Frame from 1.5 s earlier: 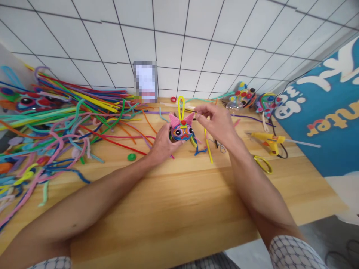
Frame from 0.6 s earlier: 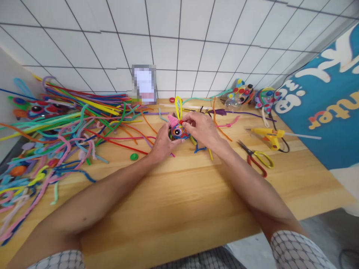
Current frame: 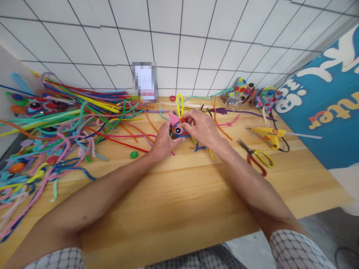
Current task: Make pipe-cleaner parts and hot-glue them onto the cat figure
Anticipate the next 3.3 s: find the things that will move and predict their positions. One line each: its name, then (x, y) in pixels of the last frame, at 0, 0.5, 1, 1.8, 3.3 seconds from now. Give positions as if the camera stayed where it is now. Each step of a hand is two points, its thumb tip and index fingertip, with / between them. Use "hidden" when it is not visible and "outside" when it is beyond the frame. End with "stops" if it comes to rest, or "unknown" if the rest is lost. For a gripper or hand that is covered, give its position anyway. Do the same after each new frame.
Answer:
right hand: (185, 124)/(181, 120) (190, 116)/(188, 116) (202, 141)/(198, 140) (195, 129)/(193, 126) (190, 125)/(184, 120)

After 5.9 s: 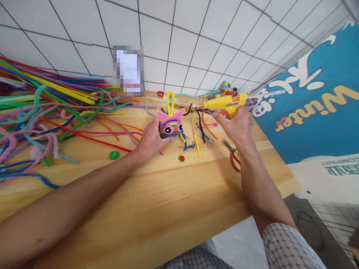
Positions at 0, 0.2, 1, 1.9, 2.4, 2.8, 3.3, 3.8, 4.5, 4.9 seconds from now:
yellow hot glue gun: (227, 103) (205, 107) (199, 114) stops
right hand: (214, 112)/(221, 111) (200, 115)/(204, 114) (202, 121)/(200, 118) stops

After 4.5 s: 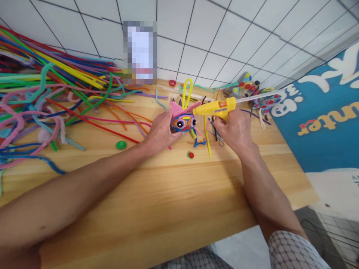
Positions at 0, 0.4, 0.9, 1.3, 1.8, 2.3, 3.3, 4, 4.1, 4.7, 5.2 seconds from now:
yellow hot glue gun: (217, 108) (215, 107) (217, 108) (217, 108) (217, 107) (288, 118) (264, 124) (217, 108) stops
left hand: (182, 132)/(179, 118) (182, 131)/(180, 117) (182, 132)/(180, 117) (182, 132)/(179, 118) (183, 132)/(180, 117) (183, 132)/(178, 119) (182, 132)/(179, 119) (181, 132)/(178, 121) (181, 132)/(178, 121) (180, 133)/(174, 124) (181, 133)/(174, 124)
right hand: (219, 118)/(217, 114) (217, 119)/(216, 115) (218, 119)/(217, 116) (219, 119)/(218, 115) (216, 117)/(217, 116) (271, 124)/(271, 126) (248, 130)/(253, 135) (215, 118)/(215, 114) (216, 117)/(216, 113) stops

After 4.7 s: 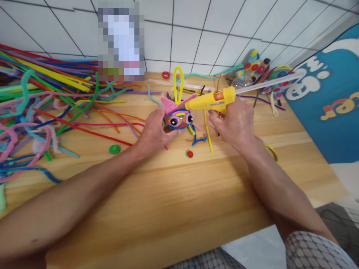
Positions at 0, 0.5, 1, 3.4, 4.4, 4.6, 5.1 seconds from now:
yellow hot glue gun: (214, 100) (215, 101) (215, 101) (273, 122) stops
small red and green button: (190, 154) (190, 154) (190, 154) (195, 125) (179, 111) stops
left hand: (177, 130)/(169, 122) (177, 130)/(169, 122) (178, 130)/(170, 121) (181, 130)/(175, 114) (179, 129)/(174, 117) stops
right hand: (214, 111)/(212, 101) (216, 112)/(214, 101) (216, 111)/(213, 100) (193, 130)/(193, 126) (182, 109)/(179, 106) (184, 109)/(179, 108) (184, 112)/(179, 111)

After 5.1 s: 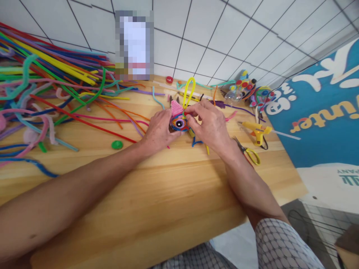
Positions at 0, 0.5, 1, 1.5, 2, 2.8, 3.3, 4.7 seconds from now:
right hand: (189, 115)/(184, 114) (190, 115)/(185, 112) (189, 116)/(184, 114) (190, 118)/(185, 116) (190, 118)/(185, 116) (188, 116)/(183, 115) (204, 112)/(204, 112) (188, 120)/(184, 119)

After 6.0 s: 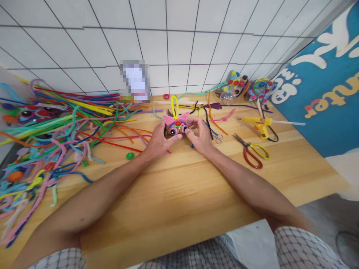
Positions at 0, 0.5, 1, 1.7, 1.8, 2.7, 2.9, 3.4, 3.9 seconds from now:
left hand: (180, 134)/(173, 127) (178, 122)/(175, 124) (177, 122)/(175, 122) (177, 127)/(177, 128) stops
right hand: (186, 129)/(187, 122) (183, 131)/(185, 123) (181, 130)/(185, 120) (180, 130)/(177, 127) (180, 130)/(176, 127) (182, 131)/(182, 127) (182, 131)/(182, 127) (182, 131)/(179, 126) (181, 131)/(178, 127)

